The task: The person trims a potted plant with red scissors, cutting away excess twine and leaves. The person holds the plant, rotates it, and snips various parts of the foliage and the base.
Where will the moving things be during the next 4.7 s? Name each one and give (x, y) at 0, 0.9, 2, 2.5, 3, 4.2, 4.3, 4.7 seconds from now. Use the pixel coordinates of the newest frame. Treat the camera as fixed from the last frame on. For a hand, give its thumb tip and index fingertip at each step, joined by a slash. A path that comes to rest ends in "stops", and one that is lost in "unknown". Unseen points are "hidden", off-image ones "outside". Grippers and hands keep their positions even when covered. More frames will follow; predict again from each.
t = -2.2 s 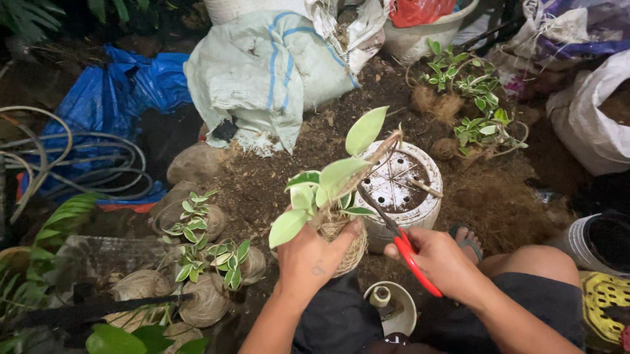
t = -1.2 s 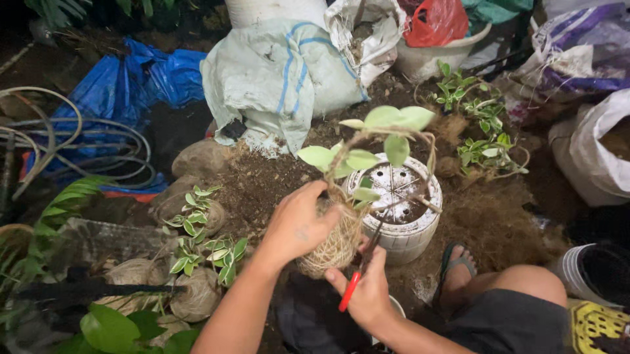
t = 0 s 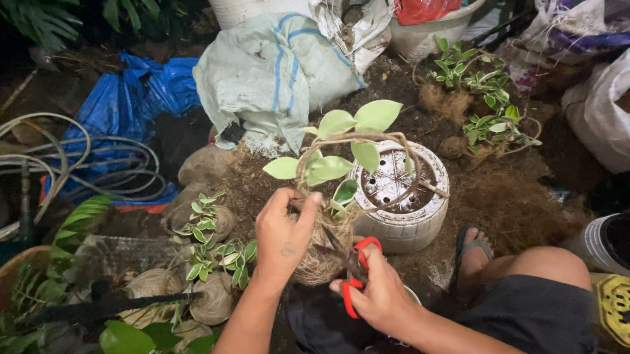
red-handled scissors: (352, 265) (363, 290) (356, 282) (352, 276) (358, 279) (356, 270) (360, 276) (363, 277)
left hand: (314, 196)/(301, 200) (300, 208)/(297, 207) (301, 208)/(298, 208) (301, 210)/(298, 210) (295, 205)/(292, 205) (303, 205)/(299, 197) (300, 209)/(299, 201) (294, 213)/(294, 208)
right hand: (336, 284)/(356, 241) (368, 307)/(359, 313) (355, 286)/(354, 314) (348, 283)/(349, 307) (351, 296)/(362, 307) (348, 294)/(363, 277) (350, 299)/(361, 288) (368, 278)/(364, 305)

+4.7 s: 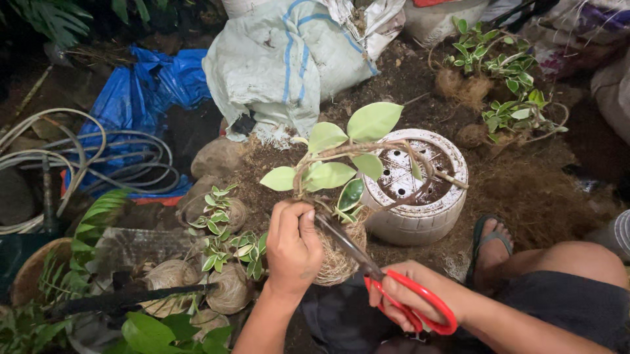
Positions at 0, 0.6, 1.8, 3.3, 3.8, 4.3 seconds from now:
leafy plant in a twine-wrapped ball with a loop handle: (340, 246) (339, 246) (338, 246) (342, 223) (342, 230) (338, 236)
red-handled scissors: (379, 275) (377, 269) (376, 270) (392, 188) (397, 210) (398, 283)
right hand: (384, 277)/(380, 304) (382, 269)/(378, 300) (376, 277)/(377, 298) (368, 215)/(370, 191) (372, 235)/(382, 209) (395, 304)/(394, 308)

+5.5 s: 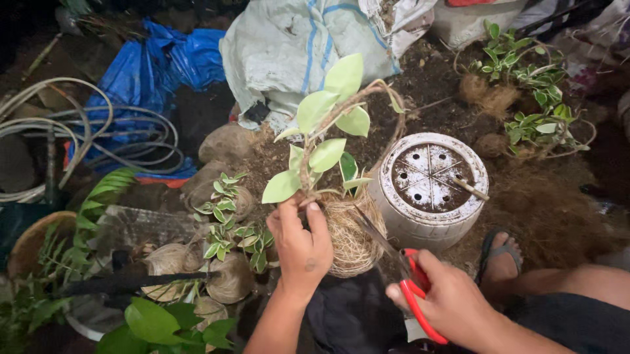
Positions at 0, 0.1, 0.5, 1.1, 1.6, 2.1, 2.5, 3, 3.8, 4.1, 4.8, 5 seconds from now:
leafy plant in a twine-wrapped ball with a loop handle: (349, 233) (349, 236) (344, 230) (323, 235) (323, 238) (317, 240) (311, 237) (298, 252) (312, 253) (306, 235) (298, 227) (305, 218)
red-handled scissors: (405, 269) (406, 263) (400, 227) (394, 249) (386, 250) (390, 247) (392, 248) (398, 250) (403, 251) (381, 256) (377, 251) (375, 250)
left hand: (314, 209)/(306, 192) (316, 209)/(315, 191) (318, 213)/(315, 192) (282, 225)/(302, 206) (281, 224)/(305, 210) (271, 238)/(301, 213) (258, 243)/(289, 206) (246, 233)/(300, 209) (280, 227)/(318, 205) (283, 219)/(311, 195) (296, 214)/(320, 185) (284, 217)/(309, 189)
right hand: (389, 291)/(413, 274) (389, 279)/(411, 256) (371, 241)/(388, 221) (384, 269)/(400, 236) (378, 268)/(392, 243) (377, 261)/(392, 252) (380, 262)/(391, 241) (391, 278)/(387, 243) (381, 264)/(388, 243) (372, 276)/(376, 244) (364, 260)/(363, 259) (364, 258)/(364, 262)

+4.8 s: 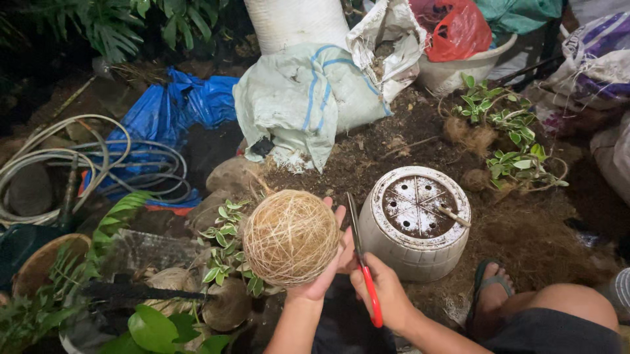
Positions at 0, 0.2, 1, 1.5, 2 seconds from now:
leafy plant in a twine-wrapped ball with a loop handle: (291, 237) (298, 231) (309, 209) (329, 218) (334, 227)
red-handled scissors: (362, 264) (361, 264) (362, 256) (398, 248) (398, 259)
left hand: (290, 225)/(312, 201) (279, 229)/(302, 205) (275, 243)/(287, 207) (284, 223)/(314, 202) (288, 216)/(323, 201)
right hand: (350, 271)/(350, 272) (350, 270)/(351, 276) (349, 266)/(358, 270) (382, 257)/(396, 247) (381, 266)/(396, 256)

